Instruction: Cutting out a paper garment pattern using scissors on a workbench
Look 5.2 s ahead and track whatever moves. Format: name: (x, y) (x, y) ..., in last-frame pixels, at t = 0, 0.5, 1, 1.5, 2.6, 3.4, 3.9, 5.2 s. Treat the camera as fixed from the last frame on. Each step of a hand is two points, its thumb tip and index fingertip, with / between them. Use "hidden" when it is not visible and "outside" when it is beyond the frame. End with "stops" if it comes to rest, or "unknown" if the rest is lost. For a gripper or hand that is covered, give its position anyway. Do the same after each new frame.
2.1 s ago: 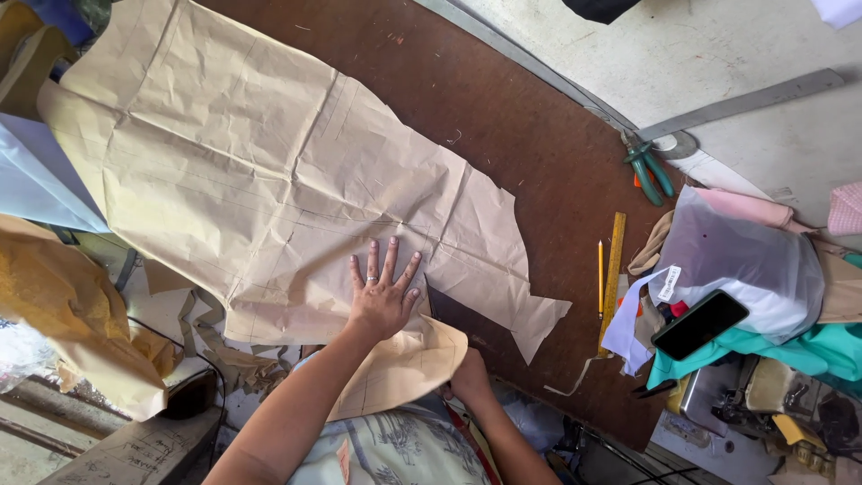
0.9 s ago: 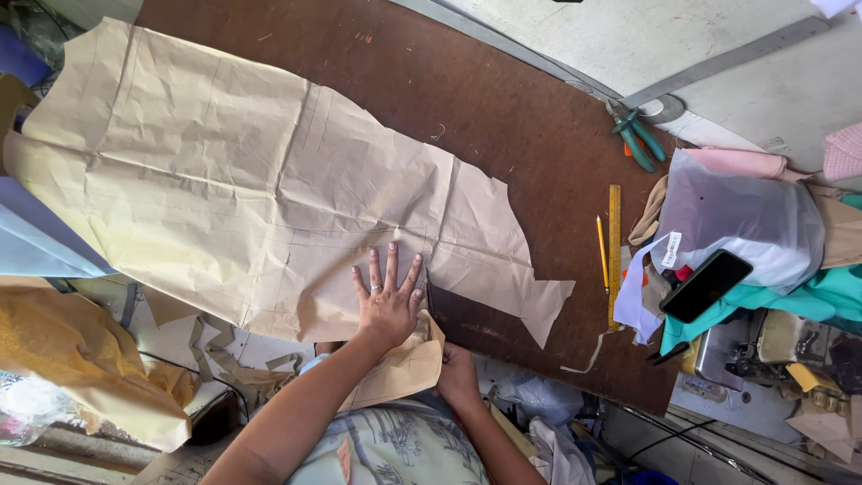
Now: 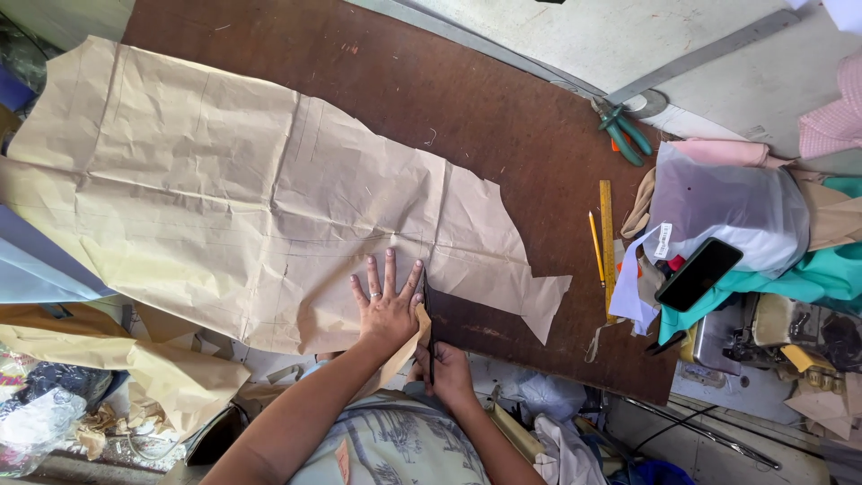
black scissors: (427, 334) (424, 320) (424, 316) (426, 320) (424, 300) (422, 288) (422, 265) (422, 199)
large brown pattern paper sheet: (245, 209) (241, 207) (242, 205) (241, 202) (223, 200) (200, 198) (187, 208) (312, 235)
left hand: (419, 294)/(418, 260) (412, 298)/(416, 262) (381, 299)/(418, 264) (426, 315)/(409, 255) (412, 291)/(403, 244) (412, 290)/(402, 244) (403, 270)/(406, 244) (315, 305)/(338, 281)
right hand: (414, 344)/(428, 373) (408, 338)/(417, 364) (406, 333)/(413, 359) (417, 333)/(415, 360) (411, 317)/(419, 340) (406, 300)/(411, 323) (408, 277)/(406, 302) (403, 208)/(416, 231)

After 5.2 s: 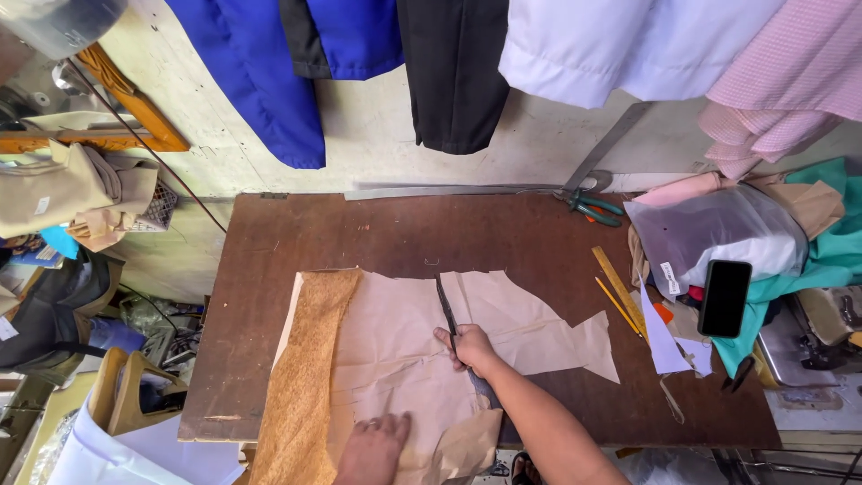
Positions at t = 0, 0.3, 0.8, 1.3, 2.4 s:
black scissors: (447, 317) (515, 316) (600, 368) (506, 408) (518, 364)
large brown pattern paper sheet: (370, 377) (323, 393) (335, 321) (405, 312) (433, 319)
small brown paper pattern piece: (519, 326) (586, 324) stops
left hand: (388, 441)/(402, 412) (316, 433)/(311, 368) (394, 343)/(393, 293) (466, 331)/(470, 312) (366, 315)/(339, 310)
right hand: (435, 329)/(452, 344) (497, 334)/(514, 349) (578, 394)/(612, 410) (507, 442)/(533, 438) (515, 396)/(539, 395)

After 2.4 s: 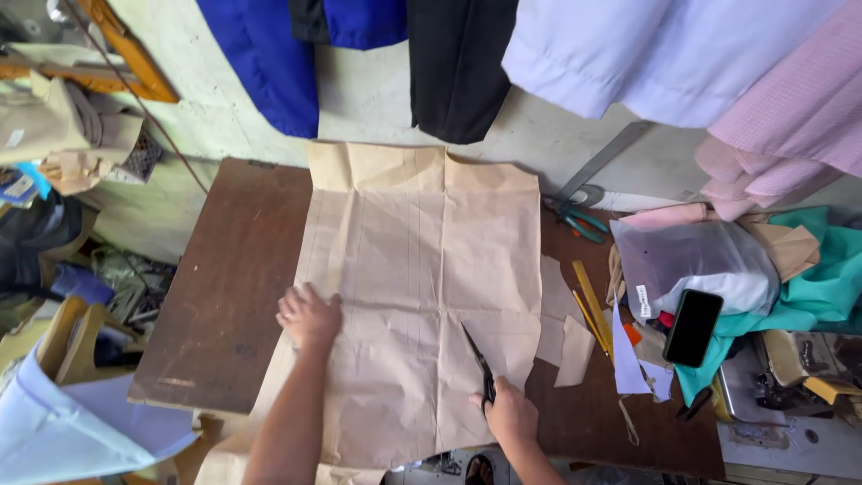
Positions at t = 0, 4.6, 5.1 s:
large brown pattern paper sheet: (404, 310) (421, 256) (401, 278)
left hand: (337, 296)/(310, 288) (391, 358)/(393, 342) (391, 378)/(388, 338)

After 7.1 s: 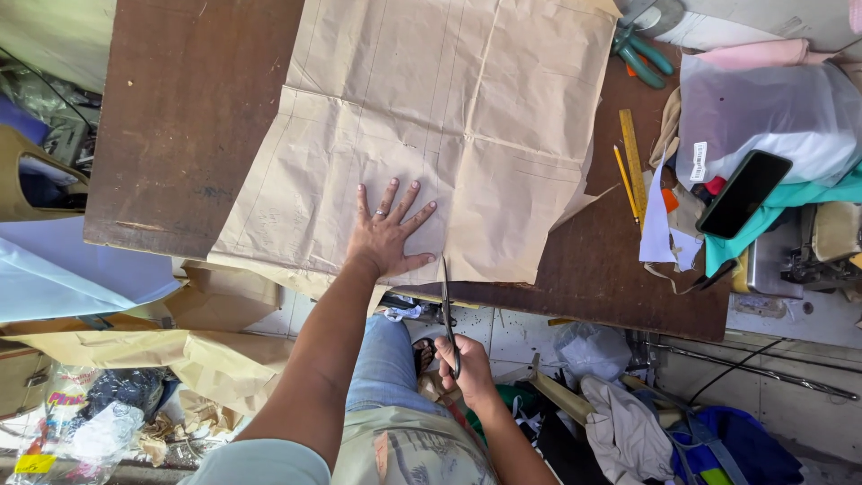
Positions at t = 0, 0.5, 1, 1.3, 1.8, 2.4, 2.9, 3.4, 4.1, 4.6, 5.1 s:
black scissors: (447, 314) (449, 316) (448, 314) (450, 315) (451, 314) (447, 295) (447, 294) (443, 274) (439, 258) (436, 251) (434, 243)
large brown pattern paper sheet: (428, 140) (428, 140) (429, 140) (429, 140) (426, 139) (427, 137) (427, 137) (424, 134) (422, 132) (418, 130) (417, 124)
left hand: (435, 256)/(435, 202) (435, 257)/(435, 203) (436, 256)/(436, 203) (436, 257)/(437, 203) (436, 257)/(436, 202) (433, 258)/(436, 203) (432, 257)/(435, 202) (431, 255)/(432, 198) (430, 250)/(432, 196) (428, 246)/(431, 196) (426, 239)/(431, 194)
right hand: (437, 338)/(439, 358) (438, 337)/(440, 357) (435, 338)/(441, 358) (434, 340)/(451, 362) (433, 341)/(459, 364) (432, 316)/(437, 340) (433, 314)/(439, 340) (427, 295)/(433, 319) (425, 278)/(430, 301) (418, 265)/(423, 292) (416, 259)/(421, 283)

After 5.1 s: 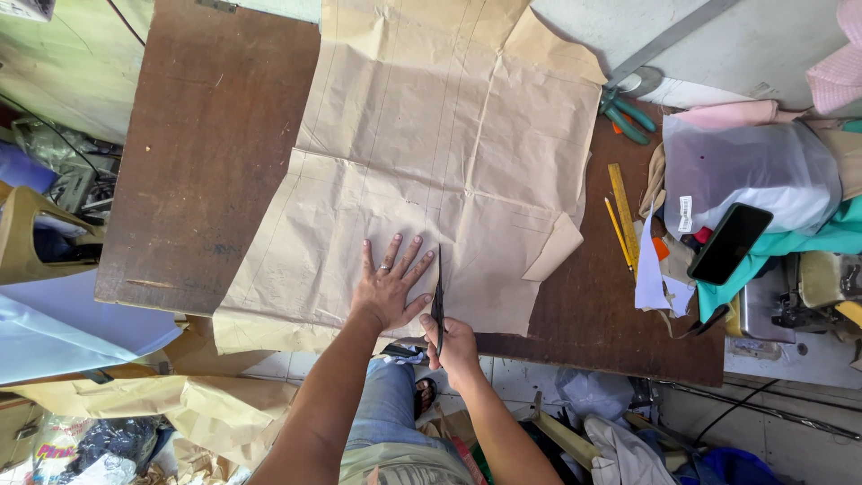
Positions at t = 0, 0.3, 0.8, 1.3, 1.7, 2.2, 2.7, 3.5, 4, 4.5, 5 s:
black scissors: (439, 299) (438, 284) (438, 277) (437, 264) (437, 255) (435, 283) (431, 298) (431, 283) (430, 271) (431, 251) (432, 235)
large brown pattern paper sheet: (422, 187) (420, 182) (421, 181) (423, 181) (422, 180) (419, 206) (417, 218) stops
left hand: (431, 296)/(435, 252) (427, 293)/(434, 251) (426, 293)/(433, 250) (425, 291)/(432, 251) (421, 289)/(431, 251) (415, 317)/(425, 284) (422, 284)/(413, 242) stops
right hand: (422, 316)/(426, 339) (422, 296)/(424, 323) (423, 289)/(425, 317) (420, 279)/(424, 303) (420, 266)/(422, 291) (417, 298)/(426, 327) (413, 312)/(414, 339) (414, 295)/(417, 324) (411, 286)/(415, 311) (412, 265)/(415, 290) (416, 246)/(418, 274)

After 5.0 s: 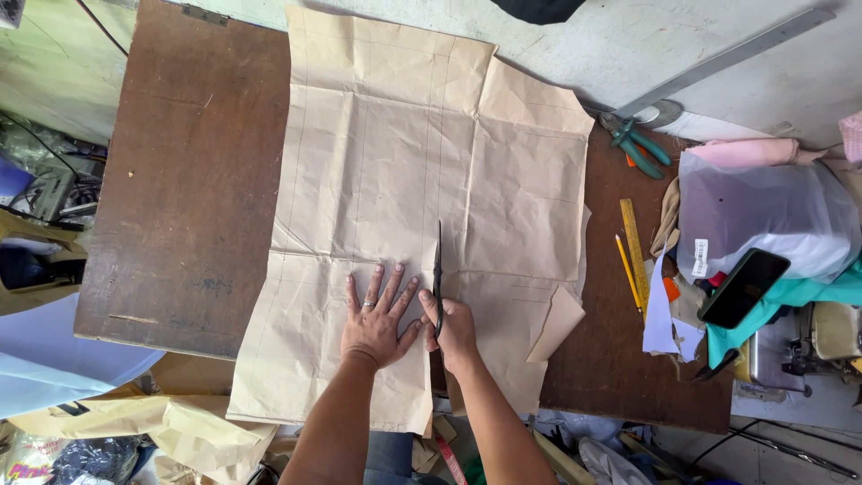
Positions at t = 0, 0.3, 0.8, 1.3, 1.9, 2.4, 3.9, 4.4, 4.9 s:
black scissors: (438, 278) (436, 275) (438, 270) (438, 251) (438, 230) (436, 225) (435, 168) (439, 160) (439, 154)
large brown pattern paper sheet: (420, 252) (421, 251) (420, 249) (418, 246) (416, 237) (420, 240) (418, 227) (422, 228) (425, 226)
right hand: (420, 290)/(421, 319) (418, 288)/(421, 316) (421, 280)/(424, 310) (417, 264)/(424, 291) (423, 244)/(428, 274) (420, 238)/(428, 274) (422, 176)/(425, 208) (425, 166)/(429, 198) (422, 164)/(432, 194)

